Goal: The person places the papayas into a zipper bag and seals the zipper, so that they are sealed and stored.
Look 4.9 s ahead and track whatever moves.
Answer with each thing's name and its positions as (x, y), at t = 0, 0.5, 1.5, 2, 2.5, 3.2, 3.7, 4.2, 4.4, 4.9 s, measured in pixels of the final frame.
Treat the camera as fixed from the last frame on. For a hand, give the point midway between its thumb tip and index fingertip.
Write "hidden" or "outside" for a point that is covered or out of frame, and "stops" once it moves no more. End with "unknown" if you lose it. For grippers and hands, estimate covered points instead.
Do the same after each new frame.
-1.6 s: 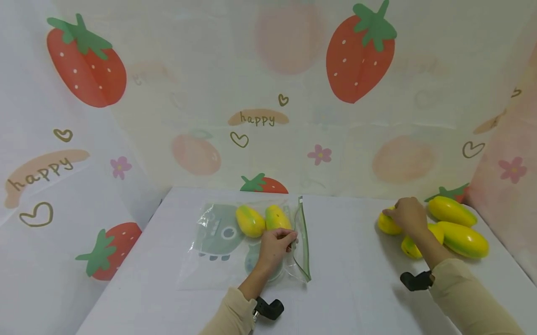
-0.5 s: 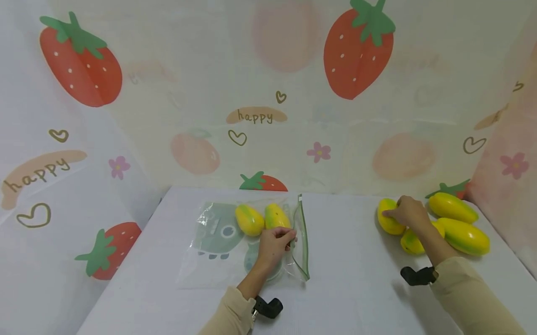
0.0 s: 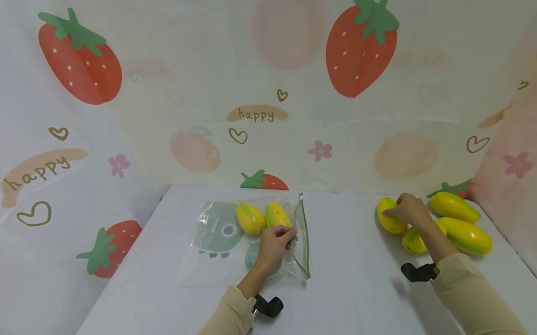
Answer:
yellow-green papaya: (391, 216) (391, 216) (381, 215) (378, 214) (373, 216) (368, 216) (363, 215) (358, 214) (355, 214) (349, 214)
right hand: (380, 207) (381, 209) (372, 207) (370, 206) (366, 207) (360, 207) (356, 206) (351, 206) (349, 205) (343, 205)

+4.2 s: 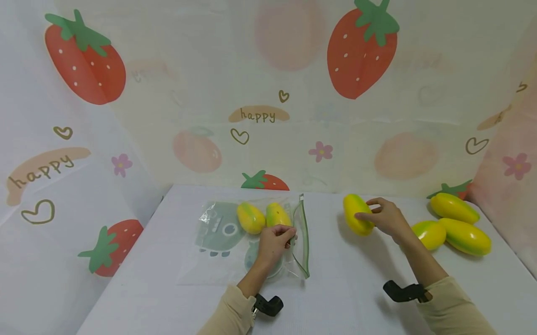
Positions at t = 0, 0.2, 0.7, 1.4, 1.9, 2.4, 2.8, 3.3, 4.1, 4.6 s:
yellow-green papaya: (251, 218) (251, 218) (251, 218) (251, 218) (251, 218) (251, 218) (251, 218) (246, 221) (235, 223) (230, 223)
yellow-green papaya: (278, 216) (278, 216) (278, 216) (278, 216) (278, 216) (278, 216) (278, 216) (273, 217) (262, 218) (257, 218)
yellow-green papaya: (358, 214) (355, 214) (349, 214) (338, 216) (327, 218) (317, 222) (310, 225) (301, 226) (287, 220) (284, 219)
right hand: (351, 206) (349, 206) (344, 206) (332, 208) (323, 210) (313, 214) (305, 217) (297, 217) stops

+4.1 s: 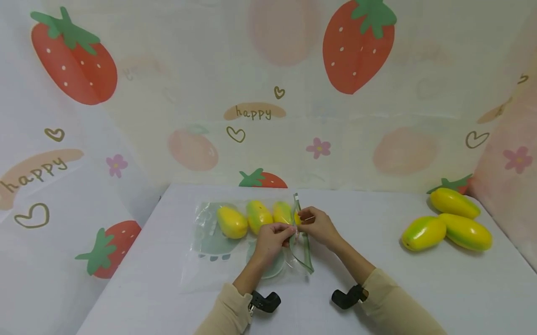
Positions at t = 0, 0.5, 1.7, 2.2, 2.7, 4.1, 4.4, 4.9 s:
right hand: (292, 217) (292, 217) (325, 207) (348, 201) (370, 197) (423, 217) (414, 222) (404, 217)

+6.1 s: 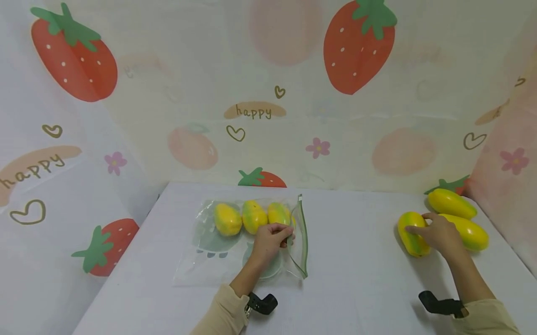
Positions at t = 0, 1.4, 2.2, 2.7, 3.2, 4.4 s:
yellow-green papaya: (413, 234) (408, 234) (398, 229) (387, 226) (371, 223) (340, 221)
right hand: (404, 220) (399, 218) (388, 214) (378, 211) (361, 208) (332, 208)

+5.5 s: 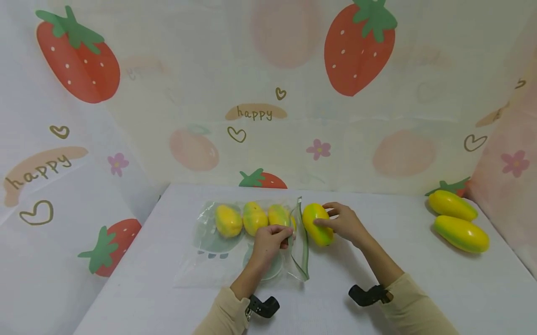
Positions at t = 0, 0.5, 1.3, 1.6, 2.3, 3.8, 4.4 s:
yellow-green papaya: (228, 221) (228, 221) (219, 222) (218, 222) (213, 222) (208, 223) (208, 223)
yellow-green papaya: (255, 218) (255, 218) (245, 219) (243, 219) (238, 220) (233, 222) (233, 222)
yellow-green papaya: (281, 219) (281, 219) (271, 220) (269, 219) (264, 217) (259, 221) (259, 221)
yellow-green papaya: (318, 225) (317, 224) (303, 231) (300, 232) (292, 223) (284, 219) (287, 220)
right hand: (312, 211) (310, 211) (296, 216) (296, 223) (292, 216) (298, 214) (326, 204)

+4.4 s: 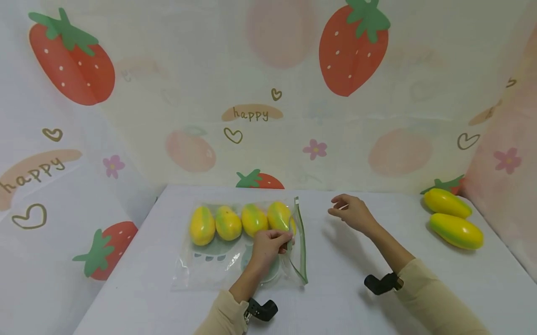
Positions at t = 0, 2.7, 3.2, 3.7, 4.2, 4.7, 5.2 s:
yellow-green papaya: (456, 232) hidden hidden (453, 230) (452, 229) (447, 230) (435, 233)

